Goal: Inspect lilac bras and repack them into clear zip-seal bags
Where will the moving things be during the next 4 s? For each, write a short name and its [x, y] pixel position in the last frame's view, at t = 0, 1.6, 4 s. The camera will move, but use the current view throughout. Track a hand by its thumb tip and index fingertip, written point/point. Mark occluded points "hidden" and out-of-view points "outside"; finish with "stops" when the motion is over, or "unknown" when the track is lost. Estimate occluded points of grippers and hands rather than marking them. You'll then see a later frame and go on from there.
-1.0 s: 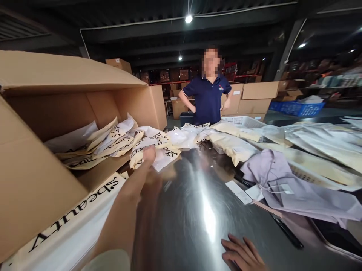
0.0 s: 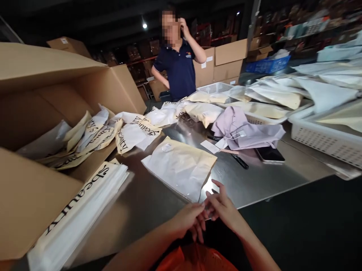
clear zip-seal bag with cream edge: [180, 168] [186, 185] [173, 186]
right hand: [205, 190]/[209, 180] [220, 181]/[230, 173] [192, 198]/[183, 177]

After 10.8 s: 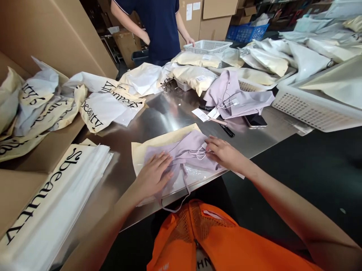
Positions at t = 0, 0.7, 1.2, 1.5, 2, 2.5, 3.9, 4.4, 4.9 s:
clear zip-seal bag with cream edge: [174, 166] [174, 166] [174, 166] [169, 172] [170, 169] [182, 171] [197, 183] stops
lilac bra with hang tags: [180, 160] [181, 160] [177, 120] [203, 118] [221, 114] [230, 115] [230, 133] [214, 139] [222, 140]
left hand: [170, 172]/[172, 158] [156, 161]/[159, 154] [114, 168]/[122, 163] [164, 194]/[166, 182] [155, 189]/[158, 193] [180, 170]/[173, 173] [215, 117]/[216, 118] [204, 119]/[202, 124] [203, 132]/[211, 131]
right hand: [207, 154]/[204, 151] [196, 175]/[185, 165] [179, 134]/[173, 135] [219, 95]/[203, 102] [248, 93]/[228, 94] [264, 98]/[228, 104] unknown

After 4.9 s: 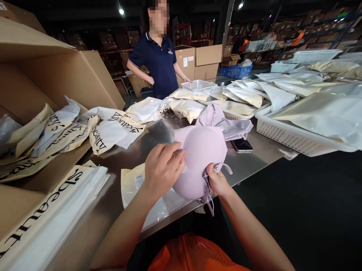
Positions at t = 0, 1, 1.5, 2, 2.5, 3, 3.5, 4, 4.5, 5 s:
lilac bra with hang tags: [198, 162] [199, 162] [197, 165] [200, 165] [189, 172] [171, 181] [170, 185] stops
left hand: [179, 155]/[184, 154] [174, 154]/[182, 154] [178, 156]/[184, 155] [178, 155]/[184, 157] [165, 167]/[167, 167] [158, 188]/[161, 186] [161, 193]/[164, 191] [161, 194]/[164, 195] [160, 192]/[159, 187] [135, 216]/[135, 227]
right hand: [209, 162]/[194, 161] [206, 164]/[191, 162] [208, 163]/[190, 163] [208, 166]/[192, 164] [181, 153]/[181, 159] [167, 184]/[165, 181] [168, 190]/[165, 187] [168, 190]/[166, 187] [171, 189]/[168, 188] [226, 179]/[227, 177]

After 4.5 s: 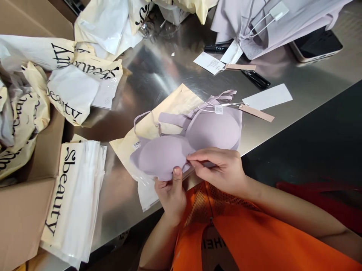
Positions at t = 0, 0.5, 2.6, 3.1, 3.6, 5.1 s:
lilac bra with hang tags: [187, 143] [185, 144] outside [180, 145] [182, 140] [165, 155]
left hand: [178, 165]/[175, 154] [154, 192]/[159, 197] unknown
right hand: [195, 159]/[189, 159] [303, 125]/[303, 119] [214, 62]/[207, 46] [267, 102]/[263, 98] [285, 101]/[309, 77] [172, 166]/[166, 144]

